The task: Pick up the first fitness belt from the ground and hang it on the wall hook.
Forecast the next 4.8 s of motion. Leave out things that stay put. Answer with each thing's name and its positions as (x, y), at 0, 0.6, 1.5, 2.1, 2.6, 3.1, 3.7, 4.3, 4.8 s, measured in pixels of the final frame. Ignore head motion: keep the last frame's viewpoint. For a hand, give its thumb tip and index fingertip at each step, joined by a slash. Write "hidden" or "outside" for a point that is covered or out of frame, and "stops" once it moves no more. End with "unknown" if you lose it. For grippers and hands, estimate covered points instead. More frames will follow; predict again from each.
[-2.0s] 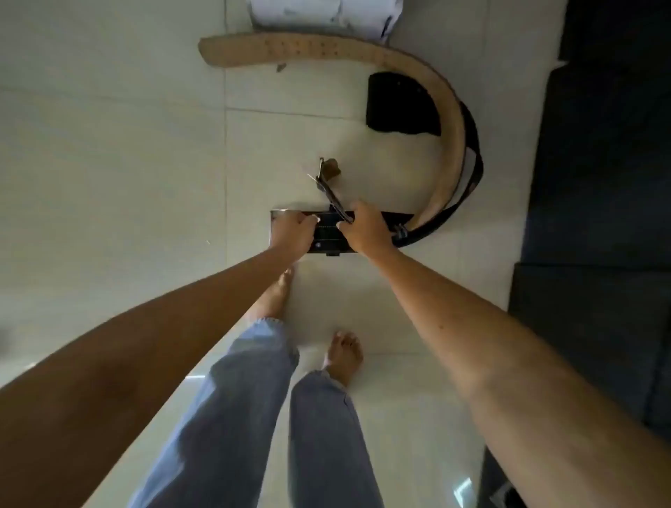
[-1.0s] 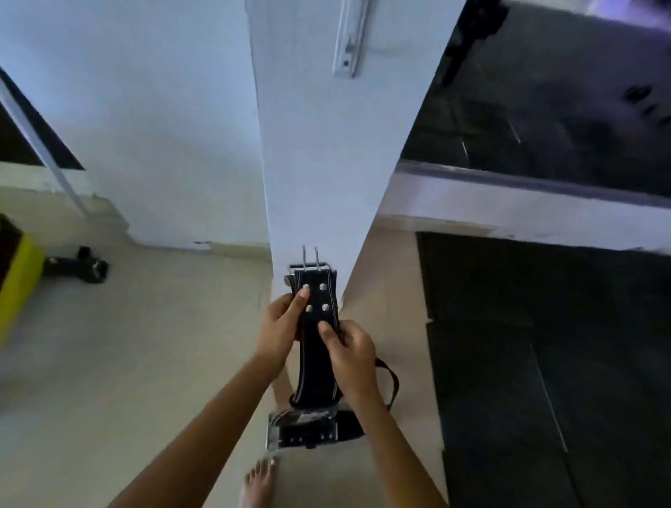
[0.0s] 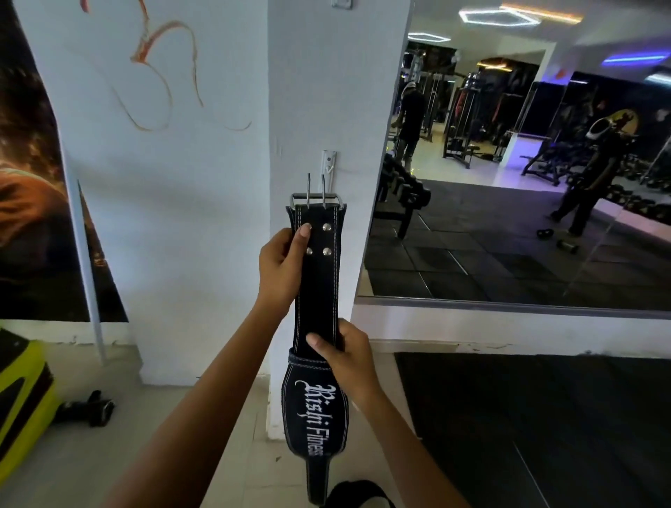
black Rishi Fitness belt with tan lining: (316, 398) (289, 396) (317, 414) (301, 406) (290, 406) (299, 392) (310, 196) (339, 145) (316, 302)
left hand: (307, 228)/(300, 258) (311, 223)/(300, 253) (312, 355)/(316, 344) (312, 337)/(315, 320) (295, 247)/(283, 227) (289, 231)/(286, 219) outside outside (335, 73)/(329, 55)
right hand: (307, 333)/(312, 330) (307, 287)/(309, 280) (314, 244)/(317, 263) (321, 252)/(321, 260) (306, 254)/(311, 241) (303, 238)/(319, 220) outside outside (351, 72)/(360, 57)

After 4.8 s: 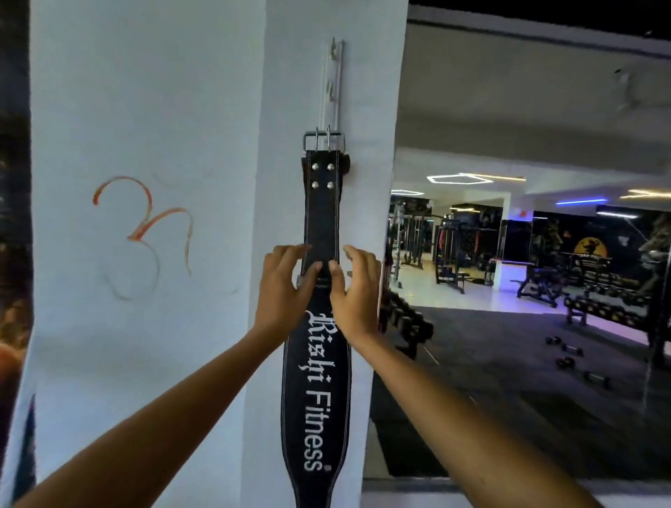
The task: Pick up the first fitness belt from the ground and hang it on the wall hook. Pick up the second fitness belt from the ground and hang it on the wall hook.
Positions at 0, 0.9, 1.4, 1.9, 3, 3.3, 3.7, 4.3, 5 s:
left hand: (316, 266)/(310, 248) outside outside outside outside outside outside outside outside
right hand: (334, 263)/(344, 247) outside outside outside outside outside outside outside outside

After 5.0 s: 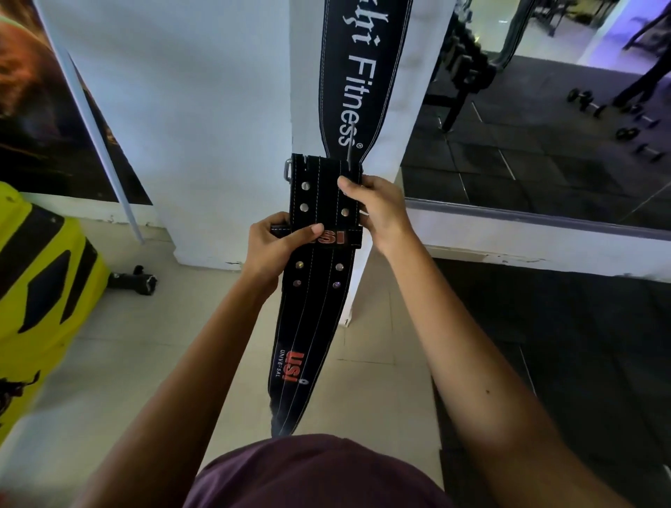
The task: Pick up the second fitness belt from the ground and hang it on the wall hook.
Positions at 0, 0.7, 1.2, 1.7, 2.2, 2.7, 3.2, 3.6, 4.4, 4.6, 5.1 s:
wide black USI belt: (301, 351) (313, 327) (321, 339) (333, 351) (333, 334) (330, 342) (332, 345) (326, 330) (356, 175) (370, 68) outside
left hand: (319, 230)/(312, 226) (323, 237)/(320, 231) (328, 252)/(331, 243) (333, 248)/(333, 237) (338, 287)/(339, 272) (336, 216)/(336, 214) (336, 191)/(352, 204) (338, 207)/(347, 210) outside outside unknown
right hand: (338, 185)/(340, 186) (330, 242)/(335, 229) (341, 243)/(345, 232) (349, 246)/(353, 238) (354, 243)/(359, 237) (346, 243)/(351, 230) (379, 198)/(366, 207) (374, 216)/(365, 213) outside outside unknown

